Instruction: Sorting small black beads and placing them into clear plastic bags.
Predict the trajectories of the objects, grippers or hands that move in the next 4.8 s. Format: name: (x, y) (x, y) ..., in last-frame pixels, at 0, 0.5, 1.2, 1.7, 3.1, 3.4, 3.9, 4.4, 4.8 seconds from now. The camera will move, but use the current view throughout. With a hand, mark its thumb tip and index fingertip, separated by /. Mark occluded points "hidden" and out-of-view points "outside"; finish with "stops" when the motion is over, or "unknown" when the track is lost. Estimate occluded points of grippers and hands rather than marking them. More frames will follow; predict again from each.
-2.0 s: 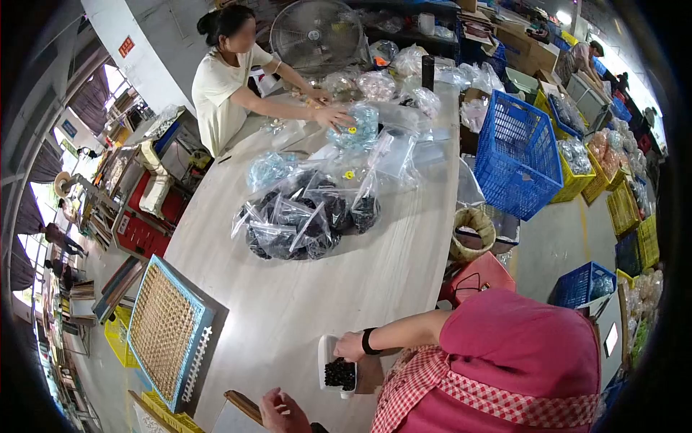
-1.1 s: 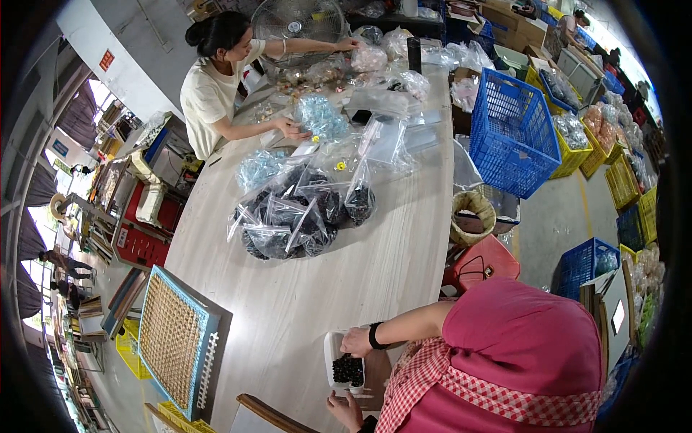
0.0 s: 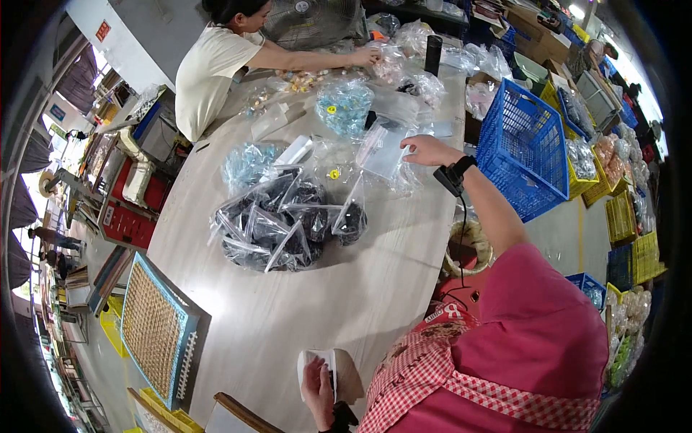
left hand: (325, 368)/(317, 359) (339, 305)/(347, 315) (341, 313)/(349, 325) (337, 308)/(346, 319) (338, 315)/(347, 324) (343, 307)/(350, 315) (333, 313)/(337, 318) (331, 334)/(332, 330) (344, 347)/(342, 334)
right hand: (403, 161)/(402, 148) (337, 159)/(322, 134) (341, 171)/(328, 170) (338, 168)/(322, 169) (376, 75)/(377, 69) (371, 55)/(371, 43) (368, 61)/(373, 48) (366, 68)/(371, 63) (368, 67)/(364, 61)

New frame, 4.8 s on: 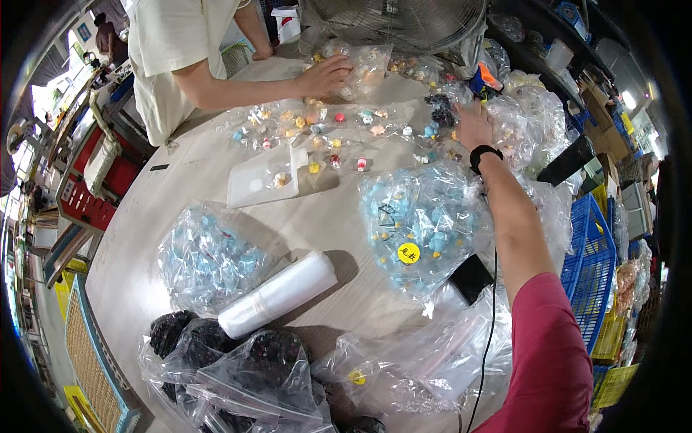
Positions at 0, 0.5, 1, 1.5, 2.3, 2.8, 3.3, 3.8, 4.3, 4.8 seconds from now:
small clear zip bag of black beads: (440, 109) (425, 83) (422, 88) outside outside outside outside outside outside outside
right hand: (462, 122)/(459, 108) (460, 81)/(458, 71) (465, 58)/(451, 47) unknown

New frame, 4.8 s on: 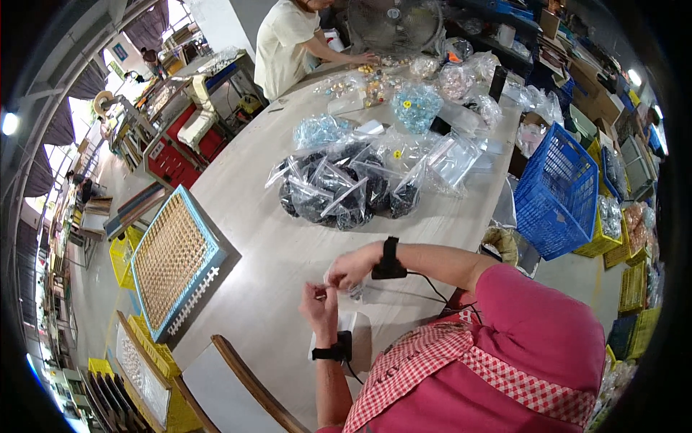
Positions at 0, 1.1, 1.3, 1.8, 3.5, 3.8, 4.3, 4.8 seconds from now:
small clear zip bag of black beads: (346, 288) (329, 281) (329, 282) (330, 278) (358, 373) (348, 391) (322, 408) (308, 371)
left hand: (328, 286)/(325, 291) (326, 296)/(321, 279) (328, 298)/(321, 279) (332, 303)/(317, 280) (367, 392)/(344, 371) (360, 417)/(335, 393) (341, 428)/(309, 411) (322, 397)/(296, 383)
right hand: (344, 287)/(339, 288) (331, 133)/(327, 133) (331, 121)/(330, 123) (327, 104)/(327, 106) (388, 385)/(379, 385) (345, 350)/(334, 356) (339, 339)/(326, 336) (319, 383)/(318, 378)

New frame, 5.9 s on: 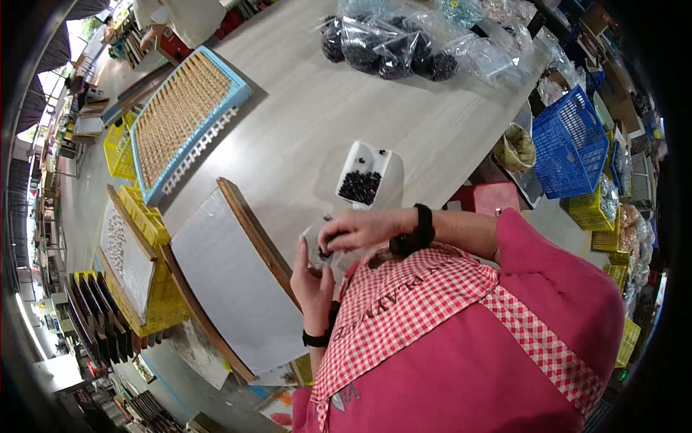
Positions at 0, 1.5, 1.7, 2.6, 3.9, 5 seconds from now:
right hand: (334, 248)/(329, 246) (356, 179)/(357, 183) (365, 172)/(360, 172) (354, 195)/(343, 196) (319, 266)/(320, 266) (360, 167)/(362, 179)

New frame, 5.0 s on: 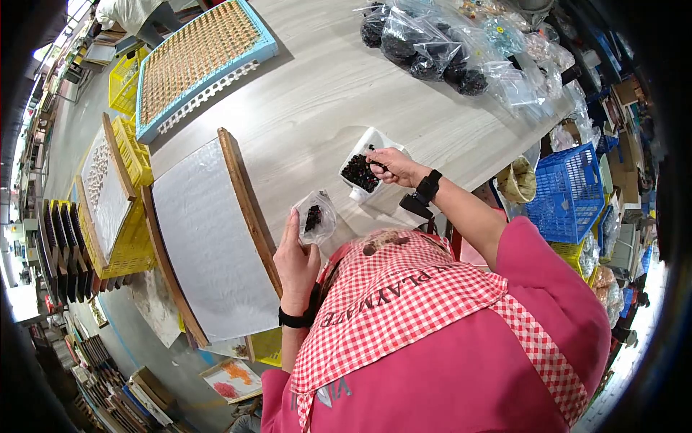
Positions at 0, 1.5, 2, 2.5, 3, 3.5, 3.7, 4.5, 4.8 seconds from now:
small clear zip bag of black beads: (315, 218) (317, 217) (318, 217) (318, 217) (318, 216) (319, 218) (320, 218) (284, 213) (283, 208)
left hand: (308, 248)/(294, 213) (310, 246)/(297, 211) (312, 246)/(299, 211) (312, 246)/(299, 212) (312, 246)/(299, 211) (314, 246)/(301, 212) (315, 246)/(301, 210) (342, 219)/(339, 186) (339, 215)/(336, 183)
right hand: (368, 151)/(366, 164) (371, 154)/(363, 159) (360, 158)/(354, 164) (362, 148)/(361, 167) (377, 160)/(363, 152) (372, 142)/(362, 141) (371, 139)/(361, 137) (334, 233)/(328, 227) (317, 231)/(312, 227)

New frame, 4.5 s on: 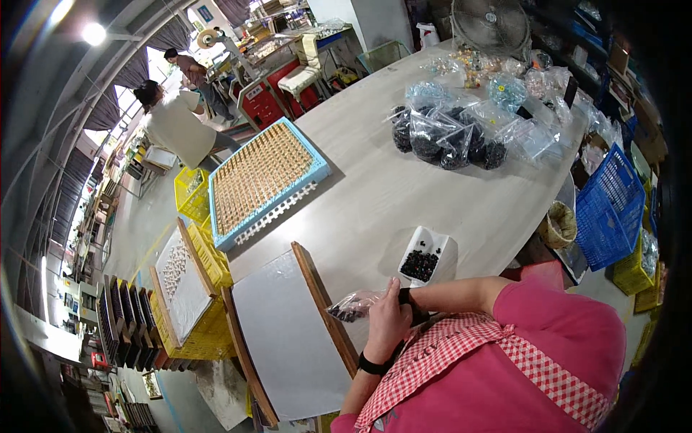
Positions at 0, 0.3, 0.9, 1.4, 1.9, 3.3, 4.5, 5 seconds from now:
small clear zip bag of black beads: (354, 307) (352, 304) (358, 302) (369, 315) (372, 308) (371, 308) (374, 308) (376, 304)
left hand: (400, 305)/(395, 280) (398, 302)/(392, 278) (373, 314)/(363, 289) (370, 328)/(356, 304) (368, 328)/(353, 301) stops
right hand: (398, 320)/(393, 316) (384, 321)/(379, 318) (357, 302)/(354, 300) (369, 315)/(366, 319) (409, 256)/(409, 265) (418, 250)/(414, 257) (412, 248)/(417, 260) (418, 254)/(415, 252)

